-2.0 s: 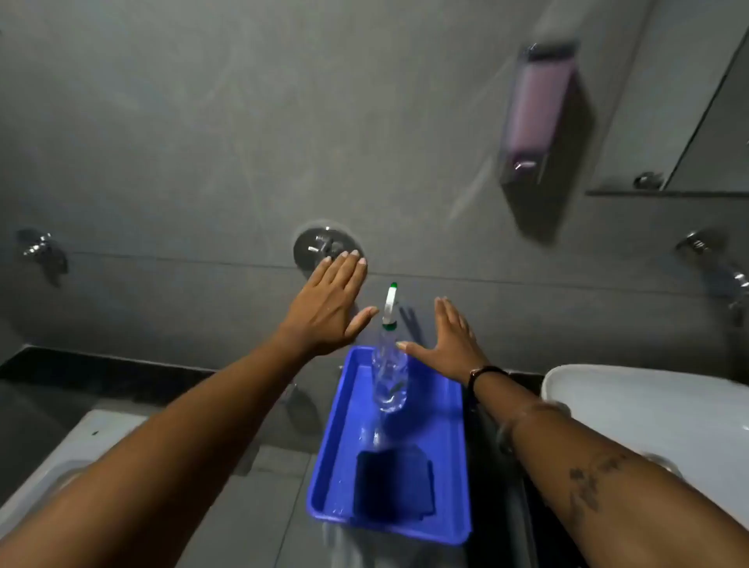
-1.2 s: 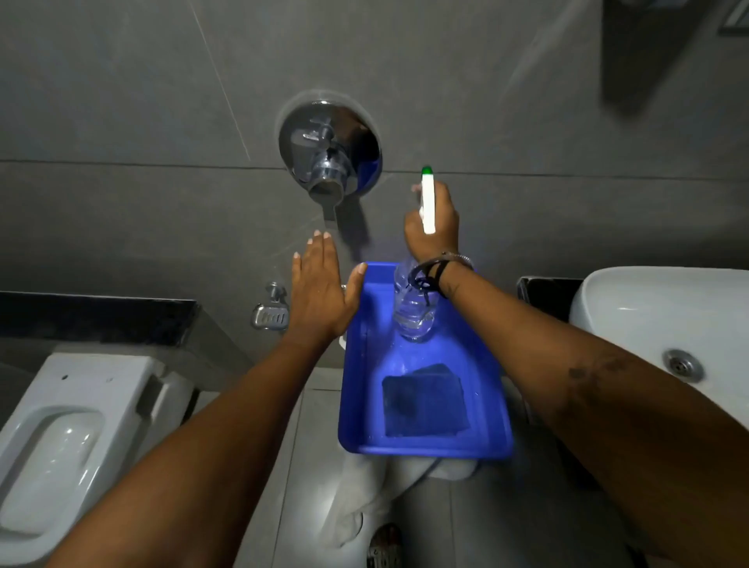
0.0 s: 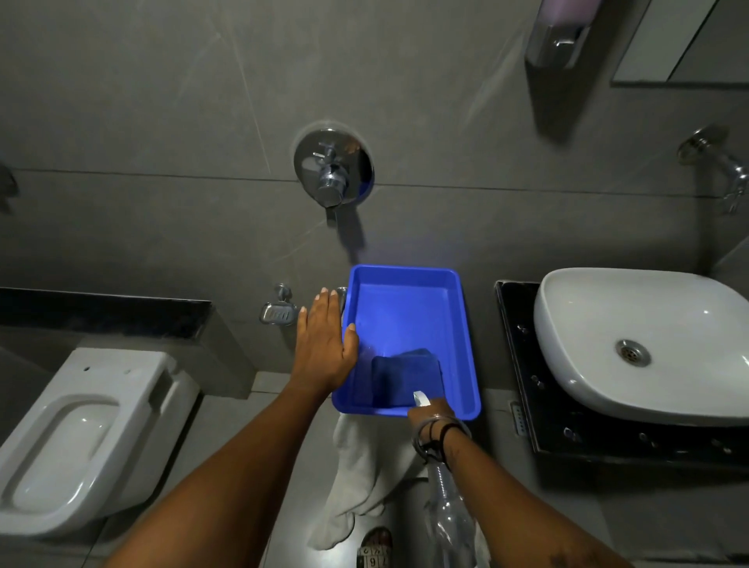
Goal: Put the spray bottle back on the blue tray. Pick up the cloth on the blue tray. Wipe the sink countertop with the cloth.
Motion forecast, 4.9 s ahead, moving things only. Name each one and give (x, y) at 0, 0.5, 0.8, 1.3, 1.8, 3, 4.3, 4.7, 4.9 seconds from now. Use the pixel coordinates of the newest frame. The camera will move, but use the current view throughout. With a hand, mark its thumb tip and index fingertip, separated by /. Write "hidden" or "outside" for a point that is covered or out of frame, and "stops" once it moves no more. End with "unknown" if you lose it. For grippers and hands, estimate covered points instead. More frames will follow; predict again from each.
clear spray bottle: (446, 504) (442, 496) (433, 354) (400, 261) (401, 273) (408, 277) stops
blue cloth: (407, 378) (407, 378) (407, 378) (407, 378) (407, 378) (434, 325) (554, 426) stops
left hand: (349, 324)/(333, 292) (354, 327)/(340, 291) (340, 257)/(325, 219) (367, 270)/(353, 240) (373, 307)/(363, 294) (410, 301)/(426, 313) (589, 431)/(539, 397) (587, 435)/(547, 396) (584, 439)/(551, 406)
right hand: (413, 405)/(421, 410) (408, 401)/(412, 405) (400, 244)/(392, 244) (393, 217)/(395, 203) (389, 250)/(413, 235) (440, 333)/(443, 326) (642, 369)/(634, 366) (623, 380)/(623, 359) (634, 392)/(629, 372)

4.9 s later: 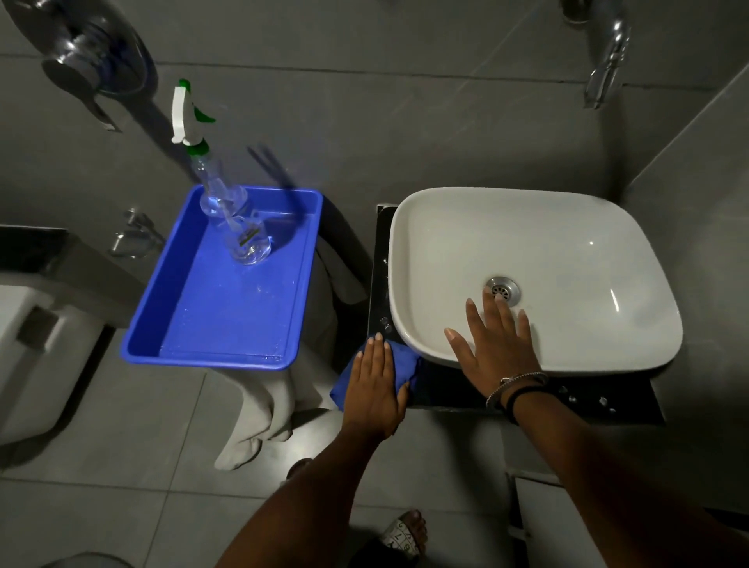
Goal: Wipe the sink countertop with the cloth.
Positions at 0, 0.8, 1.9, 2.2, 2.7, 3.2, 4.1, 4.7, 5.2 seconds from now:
blue cloth: (377, 377) (361, 290) (369, 343) (370, 371) (418, 397) (409, 411) (544, 409) (547, 408) (450, 409)
left hand: (412, 388)/(390, 350) (394, 275)/(383, 245) (401, 346)/(385, 313) (395, 360)/(376, 334) (450, 387)/(429, 358) (401, 335)/(393, 304) (454, 314)/(414, 259) (450, 307)/(413, 253) (445, 308)/(408, 256)
right hand: (458, 340)/(475, 315) (454, 327)/(470, 313) (463, 339)/(478, 331) (459, 337)/(473, 325) (462, 336)/(476, 329) (402, 427)/(408, 404) (512, 400)/(521, 384) (516, 385)/(535, 383) (404, 394)/(427, 369)

